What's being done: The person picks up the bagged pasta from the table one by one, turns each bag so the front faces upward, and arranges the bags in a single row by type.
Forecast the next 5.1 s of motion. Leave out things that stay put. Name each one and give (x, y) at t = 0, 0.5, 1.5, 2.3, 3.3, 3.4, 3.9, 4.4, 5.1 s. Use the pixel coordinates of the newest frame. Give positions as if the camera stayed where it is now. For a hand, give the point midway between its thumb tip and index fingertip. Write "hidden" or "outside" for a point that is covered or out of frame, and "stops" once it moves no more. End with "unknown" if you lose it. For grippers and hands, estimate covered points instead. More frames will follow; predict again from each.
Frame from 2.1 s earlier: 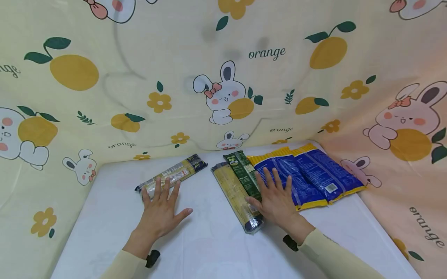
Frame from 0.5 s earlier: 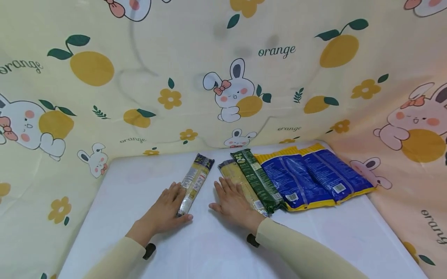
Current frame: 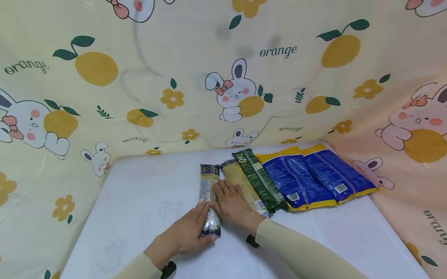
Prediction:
clear spaghetti bag with dark ends and gold label: (210, 200) (210, 206) (212, 205) (212, 196) (216, 185) (218, 183) (222, 178) (218, 178) (213, 178)
left hand: (215, 219) (206, 207) (222, 172) (220, 158) (227, 150) (227, 148) (228, 145) (218, 145) (214, 148)
right hand: (216, 192) (218, 215) (227, 232) (228, 227) (227, 216) (228, 214) (234, 206) (232, 205) (225, 202)

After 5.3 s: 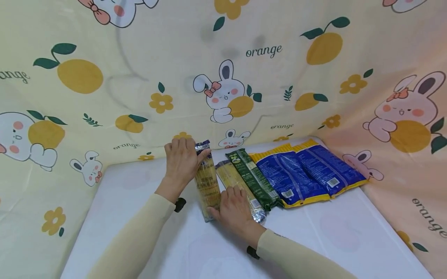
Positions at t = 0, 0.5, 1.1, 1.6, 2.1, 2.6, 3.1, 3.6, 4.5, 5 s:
clear spaghetti bag with dark ends and gold label: (207, 182) (198, 197) (201, 204) (200, 203) (160, 201) (118, 211) (115, 212) (113, 216) stops
La Sicilia spaghetti bag with navy label: (240, 194) (240, 194) (240, 194) (240, 194) (240, 194) (240, 194) (240, 194) (236, 194) (228, 216) (229, 217)
left hand: (204, 151) (197, 162) (202, 171) (218, 205) (172, 204) (130, 213) (125, 213) (126, 214) (218, 178) (226, 178)
right hand: (220, 206) (212, 218) (222, 217) (244, 198) stops

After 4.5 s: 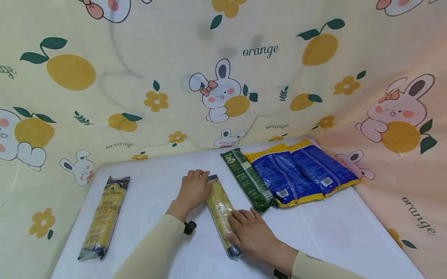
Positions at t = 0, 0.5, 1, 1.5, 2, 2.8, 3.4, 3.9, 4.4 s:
La Sicilia spaghetti bag with navy label: (223, 215) (225, 217) (225, 216) (225, 208) (227, 189) (232, 182) (228, 181) (222, 183) (218, 186)
left hand: (213, 177) (221, 178) (220, 179) (221, 166) (232, 152) (235, 145) (225, 145) (220, 147) (216, 150)
right hand: (232, 226) (247, 241) (247, 241) (245, 235) (240, 213) (243, 206) (239, 210) (238, 205) (233, 208)

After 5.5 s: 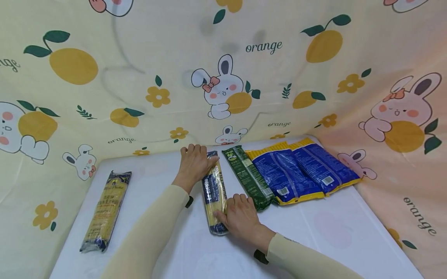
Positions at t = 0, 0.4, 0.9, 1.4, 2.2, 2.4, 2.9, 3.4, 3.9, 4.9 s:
La Sicilia spaghetti bag with navy label: (214, 194) (216, 198) (215, 197) (198, 198) (142, 204) stops
green Olivoilà spaghetti bag: (249, 177) (249, 177) (249, 177) (249, 177) (249, 177) (249, 177) (245, 176) (238, 184) (221, 197) (227, 205)
left hand: (214, 155) (216, 173) (235, 195) (211, 197) (155, 204) (152, 205) (155, 204) (154, 206) (177, 195) (222, 168)
right hand: (228, 212) (239, 197) (250, 183) (249, 185) unknown

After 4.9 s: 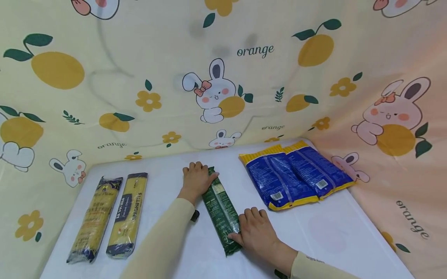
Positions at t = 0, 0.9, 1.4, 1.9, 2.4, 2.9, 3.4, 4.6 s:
green Olivoilà spaghetti bag: (221, 210) (221, 200) (222, 192) (229, 179) (229, 179) (226, 183) (222, 186) (201, 205)
left hand: (215, 172) (216, 159) (222, 155) (228, 143) (226, 143) (218, 149) (211, 147) (191, 162)
right hand: (241, 230) (242, 223) (239, 218) (244, 207) (240, 212) (241, 205) (237, 208) (215, 222)

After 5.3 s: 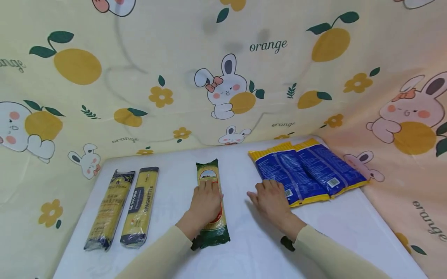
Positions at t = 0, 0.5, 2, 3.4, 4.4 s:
green Olivoilà spaghetti bag: (210, 203) (210, 201) hidden (165, 201) (165, 201)
blue pasta bag with yellow ends: (288, 174) (287, 174) (268, 183) hidden (234, 203)
left hand: (222, 191) (226, 200) unknown
right hand: (258, 193) (288, 169) (264, 182) unknown

